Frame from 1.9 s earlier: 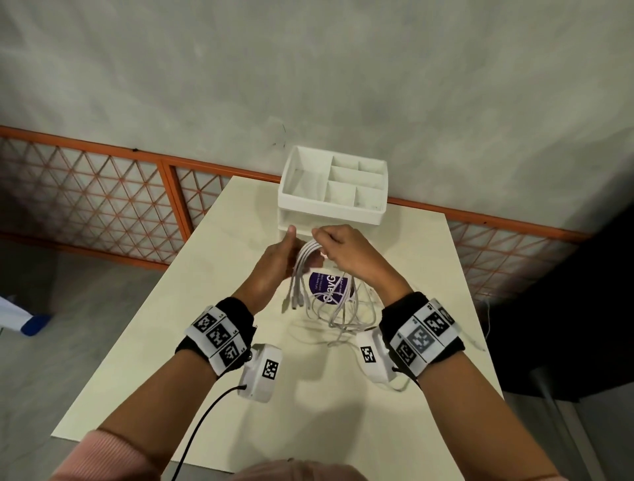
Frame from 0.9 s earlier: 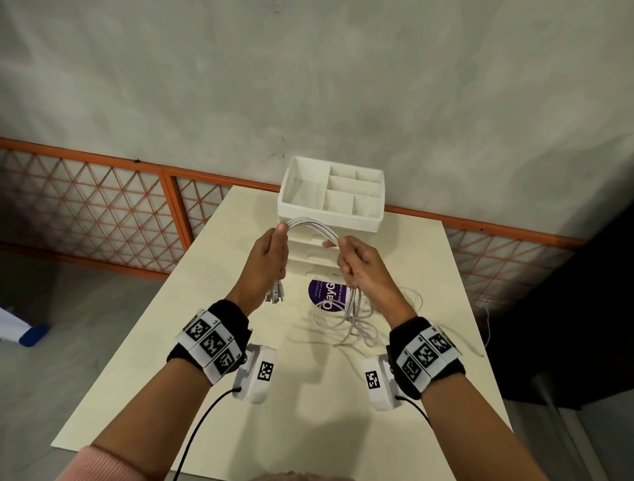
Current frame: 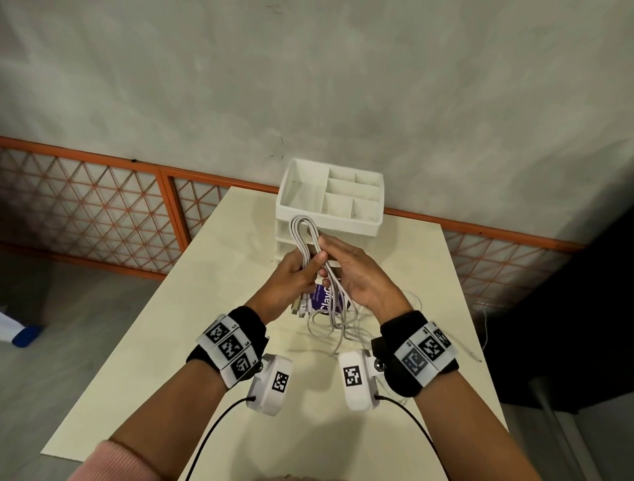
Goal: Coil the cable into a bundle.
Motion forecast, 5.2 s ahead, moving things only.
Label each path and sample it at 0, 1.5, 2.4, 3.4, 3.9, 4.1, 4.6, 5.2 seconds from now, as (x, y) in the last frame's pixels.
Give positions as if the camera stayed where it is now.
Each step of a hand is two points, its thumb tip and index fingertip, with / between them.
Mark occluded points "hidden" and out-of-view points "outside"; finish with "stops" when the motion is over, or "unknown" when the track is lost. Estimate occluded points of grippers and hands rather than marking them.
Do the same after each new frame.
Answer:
white cable bundle: (319, 260) (312, 201) (306, 194) (305, 206) (333, 220) (319, 218) (319, 226) (297, 243)
left hand: (326, 251)/(332, 259) (304, 166)/(306, 179) (294, 144)/(298, 163) (295, 159)/(299, 174) (337, 175)/(342, 191) (322, 168)/(323, 187) (318, 176)/(318, 194) (283, 184)/(288, 201)
right hand: (318, 236)/(308, 236) (351, 266)/(345, 271) (342, 288)/(349, 293) (385, 278)/(377, 284) (348, 275)/(339, 273) (344, 292)/(336, 287) (351, 247)/(336, 252) (315, 253)/(290, 276)

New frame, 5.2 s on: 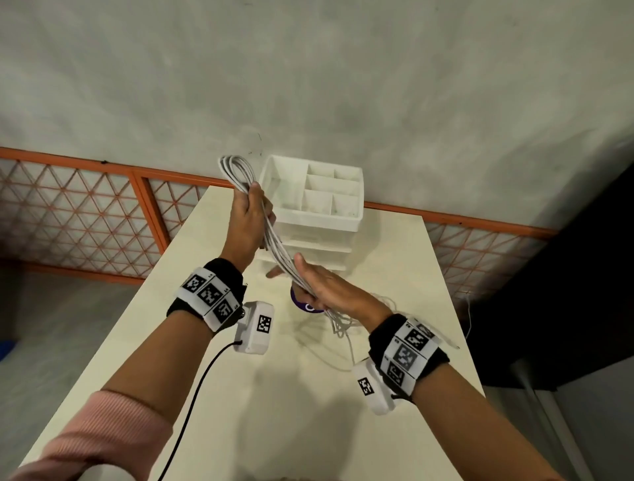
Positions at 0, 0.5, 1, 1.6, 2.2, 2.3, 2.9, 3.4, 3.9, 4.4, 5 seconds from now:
white cable bundle: (274, 243) (279, 251) (309, 240) (316, 246) (321, 249) (319, 249) (322, 250) (312, 243) (291, 232) (283, 244) (302, 239)
left hand: (257, 183)/(264, 201) (286, 215)/(276, 229) (315, 217)/(330, 234) (317, 220)/(323, 259) (332, 247)/(312, 274) (332, 243)/(306, 275) (340, 239)/(332, 269) (328, 224)/(341, 242) (290, 211)/(305, 227) (277, 198)/(283, 216) (326, 224)/(311, 236)
right hand: (293, 253)/(270, 277) (327, 255)/(329, 274) (315, 229)/(319, 233) (332, 206)/(338, 236) (353, 204)/(343, 229) (355, 214)/(334, 214) (337, 211)/(323, 199) (320, 255)/(312, 260) (315, 250)/(304, 229) (313, 279)/(303, 245) (329, 275)/(321, 265)

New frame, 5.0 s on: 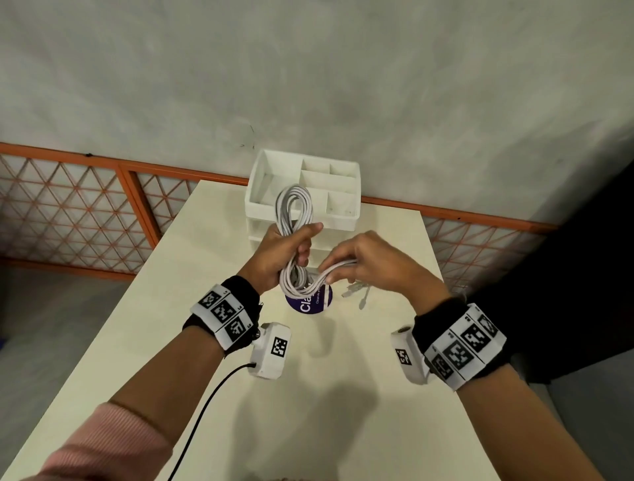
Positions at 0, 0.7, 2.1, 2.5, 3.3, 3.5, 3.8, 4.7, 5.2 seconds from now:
white cable bundle: (295, 243) (313, 265) (298, 283) (302, 277) (318, 286) (312, 278) (314, 267) (305, 266) (317, 258)
left hand: (320, 226)/(305, 240) (343, 269)/(342, 278) (325, 294)/(315, 297) (331, 284)/(325, 291) (344, 270)/(332, 296) (337, 260)/(326, 287) (338, 250)/(331, 273) (331, 258)/(335, 258) (338, 244)/(338, 246)
right hand: (324, 281)/(316, 270) (319, 285)/(346, 234) (354, 271)/(379, 284) (337, 286)/(334, 281) (322, 236)/(335, 226) (340, 238)/(341, 227) (339, 226)/(337, 215) (326, 230)/(330, 253) (302, 284)/(299, 280)

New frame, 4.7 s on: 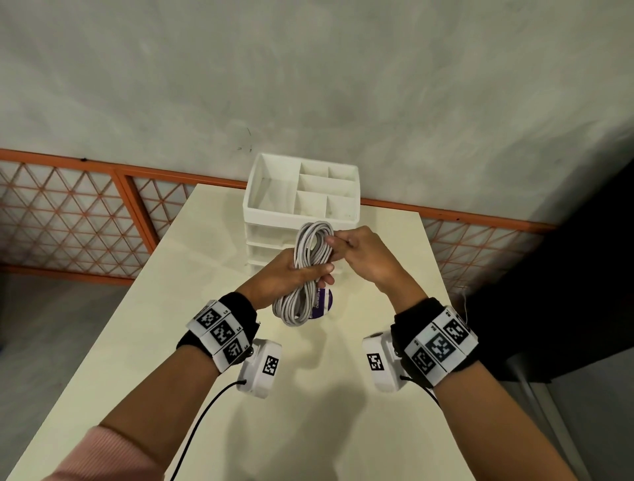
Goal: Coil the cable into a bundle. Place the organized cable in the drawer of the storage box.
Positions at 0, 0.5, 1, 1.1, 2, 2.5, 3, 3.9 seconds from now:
white cable bundle: (305, 273) (317, 265) (318, 270) (318, 285) (313, 304) (327, 293) (322, 269) (302, 275)
clear plastic drawer: (260, 270) (260, 270) (260, 270) (260, 270) (260, 270) (298, 244) (284, 263) (269, 260)
left hand: (331, 264)/(336, 265) (338, 250)/(339, 253) (328, 241)/(333, 223) (315, 225)/(322, 214) (297, 236)/(302, 262) (287, 249)/(298, 259) (266, 275)/(294, 291) (261, 283)/(293, 300)
right hand: (326, 236)/(330, 259) (302, 292)/(299, 288) (300, 299)/(312, 300) (300, 308)/(310, 308) (289, 311)/(305, 302) (314, 300)/(315, 302) (311, 279)/(313, 279) (288, 273)/(299, 275)

